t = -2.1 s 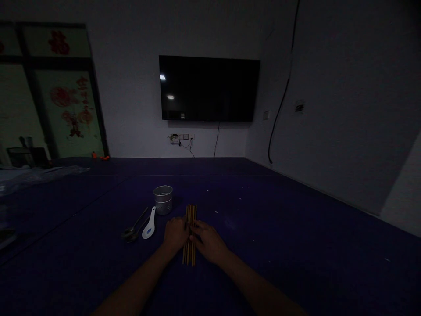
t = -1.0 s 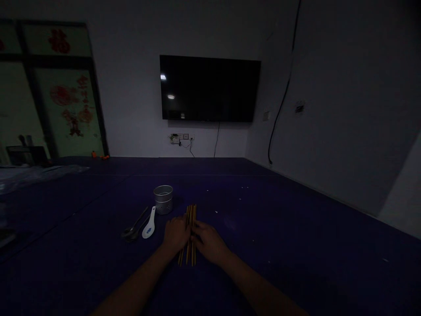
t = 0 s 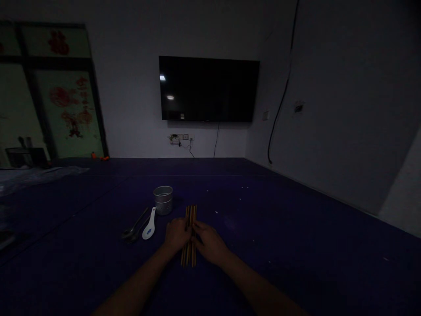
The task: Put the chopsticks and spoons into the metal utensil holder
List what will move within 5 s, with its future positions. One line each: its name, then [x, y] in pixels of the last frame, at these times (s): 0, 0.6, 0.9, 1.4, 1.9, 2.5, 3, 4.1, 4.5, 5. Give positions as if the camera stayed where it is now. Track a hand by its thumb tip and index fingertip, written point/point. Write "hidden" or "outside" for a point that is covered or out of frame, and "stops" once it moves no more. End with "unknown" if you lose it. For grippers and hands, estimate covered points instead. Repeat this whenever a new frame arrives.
left hand: [189, 227]/[189, 227] [187, 224]/[190, 224] [186, 224]/[190, 222] [187, 223]/[190, 223] [188, 225]/[189, 225] [188, 225]/[189, 224] [187, 224]/[189, 224] [188, 223]/[190, 222] [190, 223]/[195, 217] [191, 224]/[196, 220]

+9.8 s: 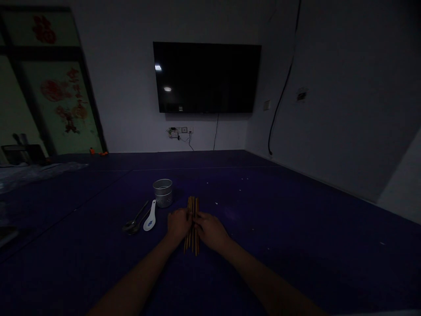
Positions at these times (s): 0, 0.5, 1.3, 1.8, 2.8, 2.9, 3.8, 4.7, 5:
left hand: [190, 213]/[190, 215] [192, 215]/[191, 218] [191, 215]/[190, 218] [191, 215]/[190, 218] [194, 218]/[193, 221] [195, 218]/[193, 221] [195, 218]/[191, 217] [183, 208]/[180, 211] [183, 216]/[179, 217]
right hand: [196, 226]/[190, 224] [196, 226]/[190, 221] [195, 226]/[189, 221] [195, 226]/[190, 221] [198, 224]/[193, 223] [199, 224]/[194, 223] stops

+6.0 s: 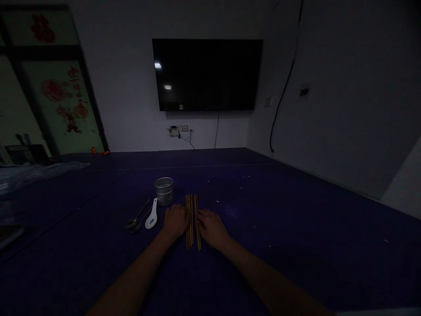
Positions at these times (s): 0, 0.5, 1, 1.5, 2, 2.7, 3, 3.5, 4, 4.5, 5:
left hand: [189, 212]/[185, 215] [189, 212]/[187, 215] [190, 213]/[187, 216] [198, 218]/[197, 220] [203, 222]/[199, 218] [202, 219]/[198, 218] [201, 218]/[199, 219] [192, 208]/[189, 210] [184, 215]/[181, 219] [182, 214]/[177, 220] [185, 212]/[179, 218]
right hand: [198, 222]/[192, 216] [198, 222]/[192, 218] [197, 222]/[192, 220] [204, 220]/[197, 219] [208, 220]/[199, 218] [207, 219]/[200, 220] [207, 219]/[200, 220] [206, 220]/[199, 217] [203, 225]/[193, 216] stops

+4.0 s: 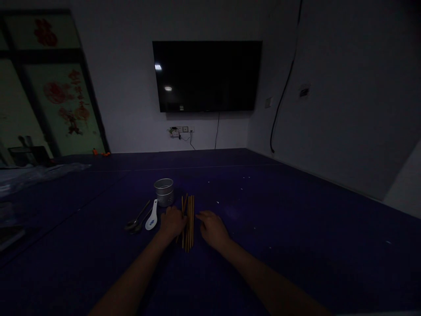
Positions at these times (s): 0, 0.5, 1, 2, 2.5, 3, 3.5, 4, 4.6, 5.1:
left hand: [184, 216]/[181, 221] [183, 215]/[177, 221] [185, 213]/[179, 219] [186, 215]/[185, 217] [187, 217]/[185, 218] [188, 219]/[184, 219] [187, 217]/[184, 218] [188, 217]/[185, 218] [188, 213]/[184, 218] [184, 205]/[180, 192]
right hand: [203, 226]/[193, 218] [201, 227]/[191, 218] [200, 226]/[191, 218] [194, 227]/[188, 222] stops

